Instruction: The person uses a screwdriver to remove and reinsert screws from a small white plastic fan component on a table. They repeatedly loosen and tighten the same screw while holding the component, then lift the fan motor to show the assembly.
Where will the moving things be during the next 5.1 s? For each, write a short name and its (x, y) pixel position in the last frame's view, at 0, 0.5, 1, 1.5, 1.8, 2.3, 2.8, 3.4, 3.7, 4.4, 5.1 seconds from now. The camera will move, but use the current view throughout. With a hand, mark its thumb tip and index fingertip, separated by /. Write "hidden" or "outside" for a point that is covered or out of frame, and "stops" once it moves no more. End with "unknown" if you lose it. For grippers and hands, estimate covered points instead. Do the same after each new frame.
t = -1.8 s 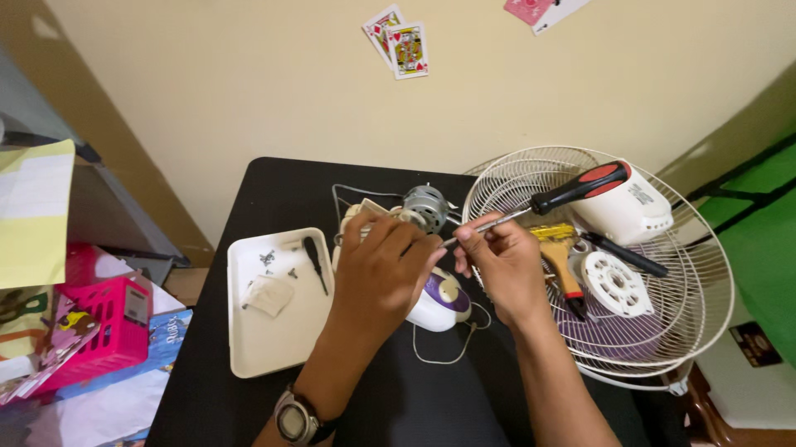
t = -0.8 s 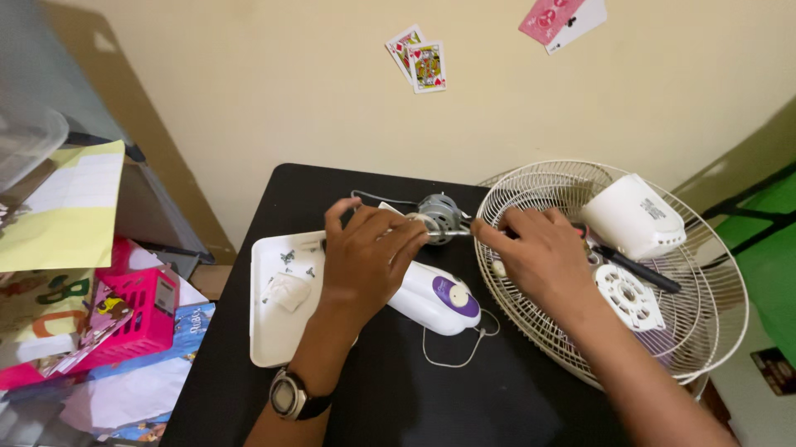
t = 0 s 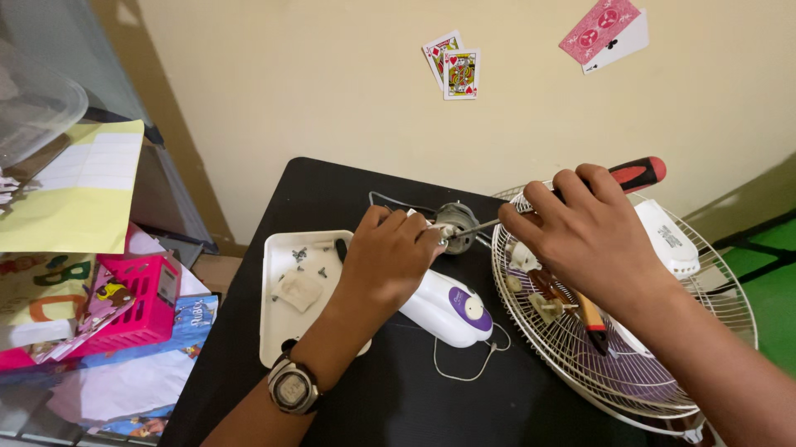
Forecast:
red and black screwdriver: (560, 196) (561, 192) (566, 187) (567, 176) (565, 170) (566, 193) (566, 191) (568, 195) (576, 197) (550, 190) (563, 207)
right hand: (540, 229)/(518, 210) (531, 220)/(523, 211) (530, 218)/(514, 205) (520, 213)/(523, 211) (518, 216)/(518, 213) (502, 233)/(501, 221) (503, 231)/(512, 228) (491, 236)/(500, 234) (488, 237)/(503, 235) (485, 233)/(498, 230) (495, 243)/(498, 238)

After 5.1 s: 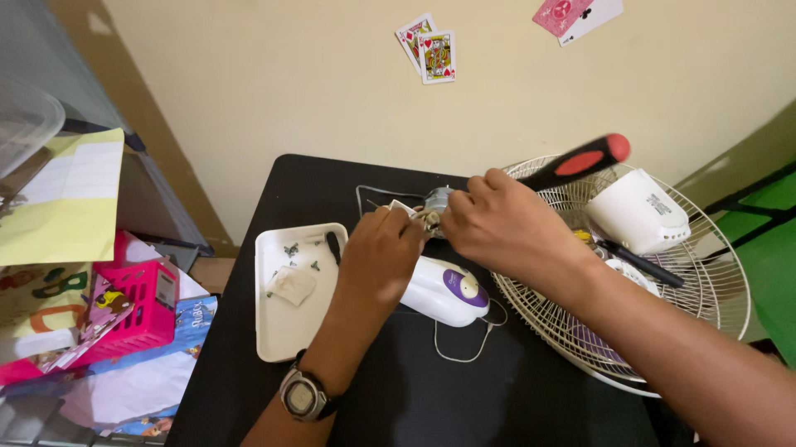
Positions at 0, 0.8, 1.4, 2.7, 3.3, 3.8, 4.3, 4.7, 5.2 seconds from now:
red and black screwdriver: (532, 183) (593, 252) (491, 253) (517, 282) stops
white plastic link arm: (422, 223) (421, 220) (421, 229) (398, 236) (394, 243) (394, 231) (400, 228) (415, 249) (405, 226)
white and purple fan base: (437, 289) (437, 289) (437, 289) (417, 292) (415, 294) (411, 292) (413, 289) (427, 297) (412, 288)
left hand: (421, 237)/(417, 235) (428, 235)/(426, 223) (419, 235)/(414, 219) (402, 242)/(382, 195) (401, 247)/(387, 203) (394, 224)/(383, 208) (395, 221)/(378, 216) (411, 264)/(391, 265) (398, 204)/(384, 200)
right hand: (473, 225)/(475, 219) (505, 243)/(497, 230) (492, 265)/(491, 247) (408, 247)/(416, 213) (409, 252)/(415, 219) (407, 260)/(411, 224) (407, 250)/(414, 220) stops

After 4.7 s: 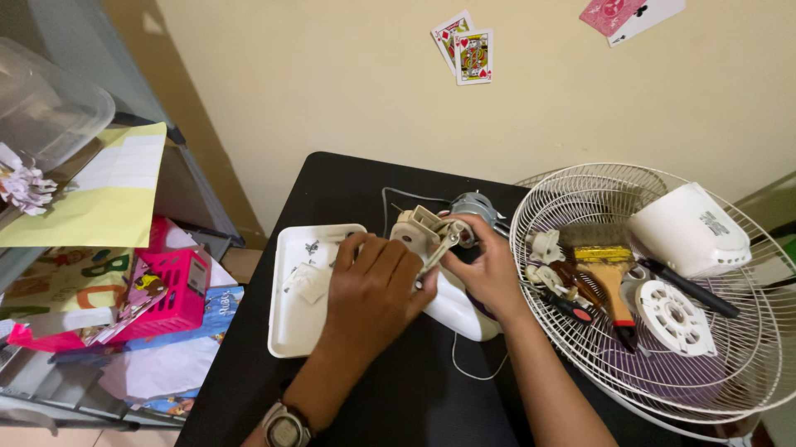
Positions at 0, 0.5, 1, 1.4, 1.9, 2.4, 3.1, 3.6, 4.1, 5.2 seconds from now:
white plastic link arm: (438, 253) (430, 228) (445, 262) (423, 232) (426, 246) (423, 236) (443, 266) (423, 231) (441, 266) (432, 259)
white and purple fan base: (450, 302) (436, 292) (455, 300) (430, 292) (439, 295) (434, 293) (452, 298) (431, 295) (450, 298) (450, 300)
left hand: (433, 269)/(412, 269) (423, 206)/(409, 201) (453, 291)/(430, 284) (406, 226)/(394, 217) (418, 253)/(401, 247) (405, 239)/(388, 229) (448, 307)/(424, 295) (401, 218)/(394, 213) (447, 304)/(421, 295) (445, 261)/(433, 252)

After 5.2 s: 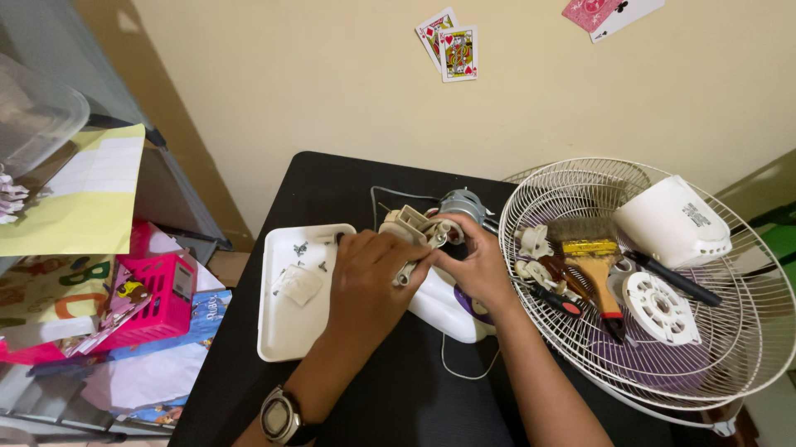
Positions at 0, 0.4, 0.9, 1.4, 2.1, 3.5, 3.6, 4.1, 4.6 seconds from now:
red and black screwdriver: (537, 291) (537, 291) (537, 291) (537, 291) (537, 291) (537, 291) (537, 291) (533, 282) (525, 265)
white plastic link arm: (420, 258) (412, 239) (424, 260) (419, 254) (429, 258) (420, 242) (425, 239) (436, 233) (436, 240)
left hand: (434, 260)/(421, 252) (414, 242)/(405, 228) (429, 270)/(419, 259) (421, 261)/(407, 253) (420, 286)/(421, 269) (412, 254)/(411, 240) (413, 252)/(414, 238) (437, 242)/(430, 227) (440, 246)/(440, 234)
right hand: (425, 254)/(431, 219) (423, 256)/(430, 221) (429, 254)/(432, 219) (427, 257)/(433, 220) (429, 253)/(434, 218) (432, 261)/(442, 213) (458, 257)/(466, 216) (514, 287)/(518, 268) (516, 264)/(512, 245)

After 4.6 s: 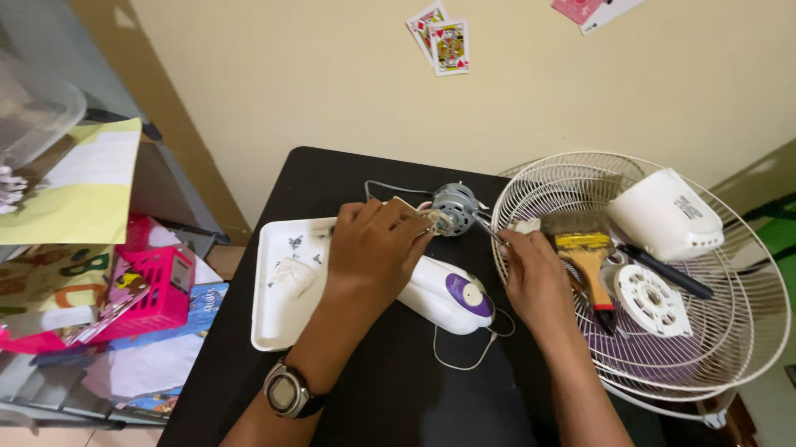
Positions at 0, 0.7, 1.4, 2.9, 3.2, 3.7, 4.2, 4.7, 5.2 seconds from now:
red and black screwdriver: (507, 247) (475, 245) (492, 217) (475, 153) (484, 155) (499, 152) (465, 157) (468, 163) (437, 166)
white plastic link arm: (425, 227) (417, 228) (401, 229) (409, 225) (413, 223) (417, 219) (413, 221) stops
left hand: (429, 234)/(429, 221) (423, 236)/(423, 218) (415, 234)/(409, 220) (416, 233)/(417, 217) stops
right hand: (506, 252)/(502, 234) (466, 241)/(458, 232) (527, 233)/(492, 215) (479, 206)/(461, 201) (479, 207)/(463, 207) (499, 207)/(460, 192) (480, 205)/(458, 203) (488, 212)/(460, 201) (466, 208)/(450, 205)

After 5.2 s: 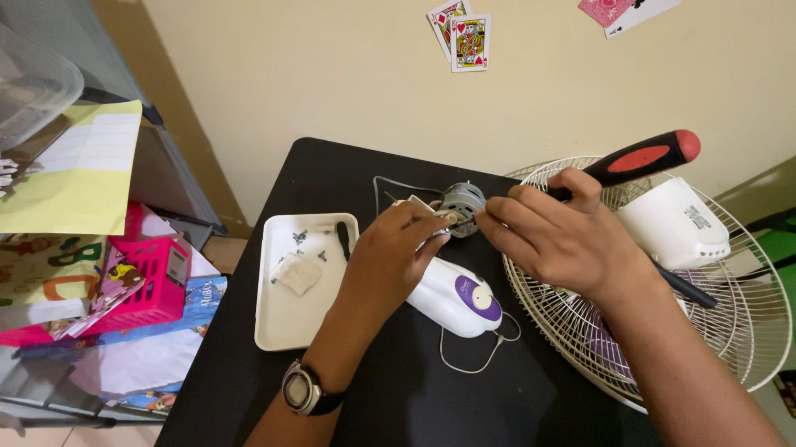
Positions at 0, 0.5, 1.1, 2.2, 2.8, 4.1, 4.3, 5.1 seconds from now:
red and black screwdriver: (567, 189) (586, 187) (507, 220) (494, 224) (491, 229) (495, 235) (494, 238) (498, 245)
white plastic link arm: (437, 228) (437, 230) (428, 236) stops
left hand: (446, 239)/(447, 220) (445, 238)/(451, 218) (445, 239)/(444, 219) (440, 245)/(437, 227) (438, 246)/(434, 227) (437, 247)/(431, 229) (438, 248)/(432, 231) (438, 243)/(435, 224)
right hand: (501, 219)/(484, 216) (518, 225)/(497, 210) (509, 228)/(503, 207) (458, 237)/(457, 226) (454, 241)/(453, 230) stops

